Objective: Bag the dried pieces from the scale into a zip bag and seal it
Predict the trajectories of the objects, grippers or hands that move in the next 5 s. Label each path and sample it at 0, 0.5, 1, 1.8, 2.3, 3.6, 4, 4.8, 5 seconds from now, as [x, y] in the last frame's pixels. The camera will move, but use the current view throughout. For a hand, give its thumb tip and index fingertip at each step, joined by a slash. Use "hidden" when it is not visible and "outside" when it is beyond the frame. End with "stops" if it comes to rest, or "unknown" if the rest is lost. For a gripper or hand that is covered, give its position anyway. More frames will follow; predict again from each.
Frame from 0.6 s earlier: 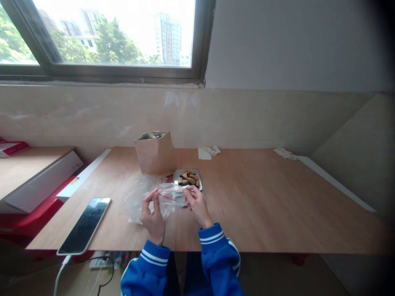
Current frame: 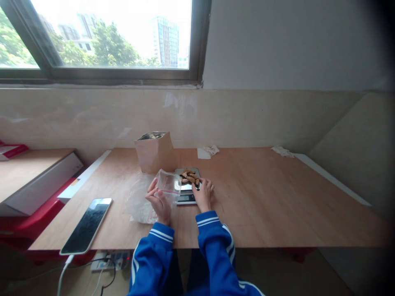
clear zip bag with red seal: [168, 186] [169, 190] [169, 193] [169, 196] [168, 195] [168, 194] [167, 195] [173, 193] [173, 192]
brown dried pieces: [190, 178] [191, 177] [186, 178] [186, 180] [172, 189] [169, 186] [170, 189] [172, 194] [176, 194]
left hand: [160, 192]/[158, 192] [160, 193]/[159, 190] [158, 195]/[158, 193] [156, 196]/[156, 194] [155, 195]/[156, 191] [158, 195]/[158, 192] [167, 199]/[167, 195] [154, 199]/[154, 195] [160, 202]/[162, 194]
right hand: [195, 184]/[200, 181] [194, 185]/[199, 177] [192, 187]/[188, 177] [183, 185]/[185, 183] [173, 187]/[171, 176] [178, 186]/[175, 185] [170, 187]/[170, 187] [175, 197]/[186, 184] [180, 197]/[182, 185]

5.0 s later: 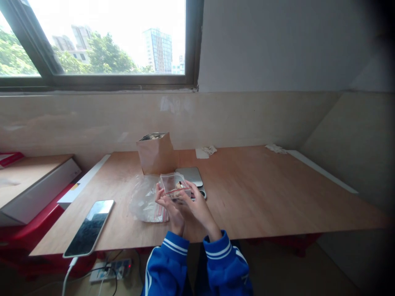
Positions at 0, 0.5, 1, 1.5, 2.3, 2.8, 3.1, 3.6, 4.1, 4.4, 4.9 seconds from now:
clear zip bag with red seal: [175, 188] [180, 190] [180, 197] [184, 192] [194, 201] [196, 201] [193, 202] [192, 202] [190, 203] stops
brown dried pieces: [179, 190] [182, 194] [182, 202] [185, 193] [197, 205] [198, 207] [195, 206] [192, 203] [190, 205] [194, 207] [191, 209]
left hand: [164, 198]/[165, 191] [171, 196]/[159, 185] [186, 206]/[177, 189] [183, 199]/[177, 184] [176, 194]/[177, 189] [180, 195]/[182, 196] [174, 194]/[174, 193] [173, 195]/[175, 193] [173, 196]/[174, 196] [173, 198]/[178, 197] [172, 200]/[172, 200]
right hand: [182, 192]/[184, 181] [197, 184]/[190, 184] [198, 185]/[190, 185] [206, 183]/[198, 186] [213, 184]/[207, 185] [219, 187]/[213, 188] [215, 185]/[208, 187] [213, 189]/[210, 188] [212, 190]/[210, 190] [215, 189]/[212, 190] [212, 191]/[208, 190]

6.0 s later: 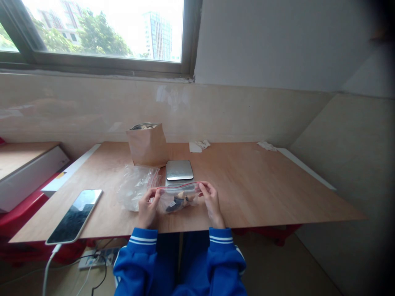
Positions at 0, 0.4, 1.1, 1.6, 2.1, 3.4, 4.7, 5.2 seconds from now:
left hand: [161, 191]/[163, 192] [164, 191]/[164, 190] [162, 192]/[162, 191] [166, 191]/[166, 187] [166, 191]/[166, 191] [168, 193]/[169, 192] [173, 195]/[172, 192] [173, 196]/[172, 191]
right hand: [201, 184]/[198, 184] [194, 187]/[192, 187] [195, 188]/[195, 188] [189, 190]/[188, 189] [191, 190]/[189, 189] [186, 191]/[186, 191] [184, 193]/[184, 192] [184, 194]/[183, 192]

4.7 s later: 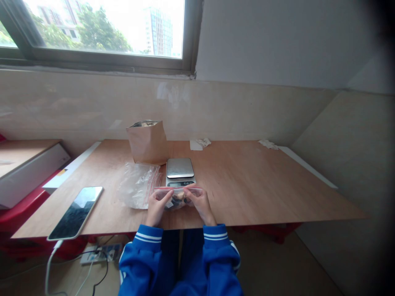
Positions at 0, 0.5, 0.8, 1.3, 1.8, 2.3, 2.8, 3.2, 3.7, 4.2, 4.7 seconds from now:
clear zip bag with red seal: [178, 198] [178, 198] [179, 198] [179, 199] [178, 199] [179, 199] [179, 199] [180, 200] [178, 199] [177, 199] [221, 180]
brown dried pieces: [179, 199] [179, 200] [179, 200] [179, 200] [178, 202] [179, 202] [180, 201] [180, 202] [178, 202] [179, 202] [223, 183]
left hand: [173, 192]/[173, 189] [173, 194]/[172, 189] [175, 193]/[175, 191] [176, 193]/[176, 191] [177, 192]/[176, 193] [177, 192]/[176, 194] [176, 190]/[178, 192] [173, 191]/[178, 192] [164, 185]/[177, 190] [159, 184]/[174, 190] [135, 179]/[151, 177]
right hand: [184, 190]/[184, 190] [184, 192]/[183, 189] [182, 192]/[182, 192] [182, 191]/[182, 191] [179, 191]/[178, 190] [180, 191]/[179, 193] [185, 189]/[183, 191] [193, 183]/[184, 190] [196, 180]/[183, 192] [197, 177]/[186, 190] [235, 159]/[234, 168]

